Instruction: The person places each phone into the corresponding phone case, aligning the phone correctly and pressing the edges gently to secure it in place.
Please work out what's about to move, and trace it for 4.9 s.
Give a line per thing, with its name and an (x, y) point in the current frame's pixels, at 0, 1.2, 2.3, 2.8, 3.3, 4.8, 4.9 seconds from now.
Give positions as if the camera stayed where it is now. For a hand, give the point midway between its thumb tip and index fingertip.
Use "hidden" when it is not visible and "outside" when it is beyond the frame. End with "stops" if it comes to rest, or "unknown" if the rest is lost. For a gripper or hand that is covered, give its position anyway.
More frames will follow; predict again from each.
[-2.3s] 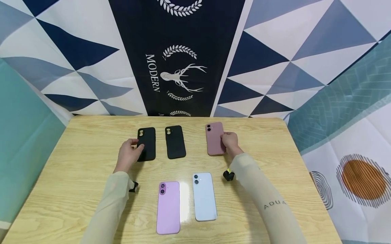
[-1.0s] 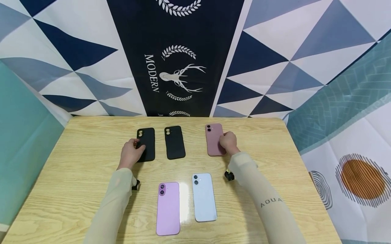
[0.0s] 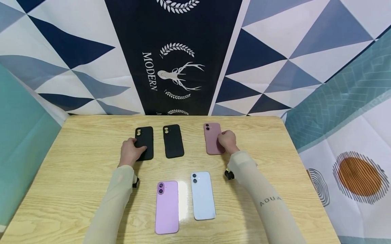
light blue phone: (203, 196) (203, 196) (203, 195) (202, 195) (199, 196) (202, 186) (202, 184)
right hand: (228, 137) (216, 160) (208, 183) (207, 180) (205, 180) (207, 172) (207, 170)

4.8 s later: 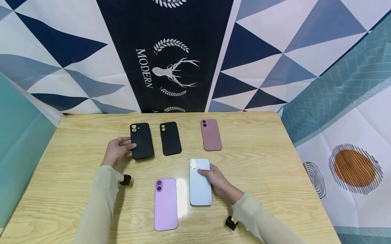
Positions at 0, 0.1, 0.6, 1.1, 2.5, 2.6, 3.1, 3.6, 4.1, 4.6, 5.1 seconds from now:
black phone case: (142, 141) (142, 140) (148, 141) (153, 141) (164, 145) (166, 146) (170, 147) (172, 147) (174, 148) (178, 149) (182, 149)
light blue phone: (200, 182) (200, 180) (201, 175) (201, 172) (198, 165) (198, 164) (197, 161) (195, 157) (195, 156) (196, 156) (198, 154)
left hand: (139, 140) (139, 140) (145, 141) (150, 142) (162, 145) (163, 146) (166, 147) (169, 147) (171, 148) (175, 149) (179, 149)
right hand: (205, 168) (205, 167) (204, 162) (205, 159) (201, 151) (201, 151) (200, 149) (198, 146) (198, 141) (201, 136) (200, 133)

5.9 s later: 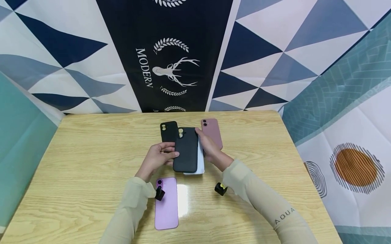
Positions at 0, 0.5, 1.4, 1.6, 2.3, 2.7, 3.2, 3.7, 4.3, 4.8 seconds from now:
black phone case: (186, 150) (188, 150) (191, 151) (191, 151) (192, 151) (192, 151) (192, 151) (192, 155) (192, 162) (191, 161)
right hand: (199, 131) (199, 131) (200, 131) (200, 132) (201, 131) (199, 131) (195, 140) (191, 143) (189, 152) (191, 145)

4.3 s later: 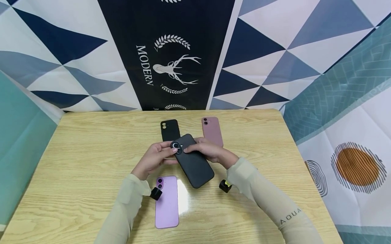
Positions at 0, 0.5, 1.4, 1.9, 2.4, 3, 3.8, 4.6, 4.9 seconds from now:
black phone case: (192, 161) (192, 160) (183, 143) (183, 140) (184, 140) (183, 139) (175, 133) stops
left hand: (184, 147) (184, 147) (171, 139) (170, 140) (172, 143) (171, 143) (165, 139) stops
right hand: (190, 151) (192, 144) (197, 148) (199, 144) (201, 143) (200, 142) (197, 147) (194, 146) (192, 148)

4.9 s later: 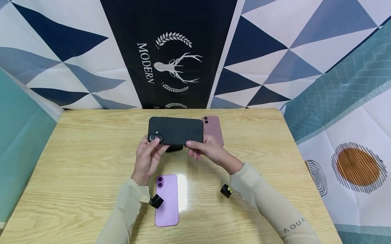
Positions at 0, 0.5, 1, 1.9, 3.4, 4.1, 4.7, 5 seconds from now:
black phone case: (176, 131) (175, 129) (173, 129) (173, 138) (188, 135) (183, 129) stops
left hand: (164, 137) (177, 137) (173, 137) (170, 138) (181, 142) (172, 138) (166, 135) (167, 135)
right hand: (193, 147) (193, 144) (190, 147) (192, 142) (197, 132) (203, 129) (210, 135) (211, 133)

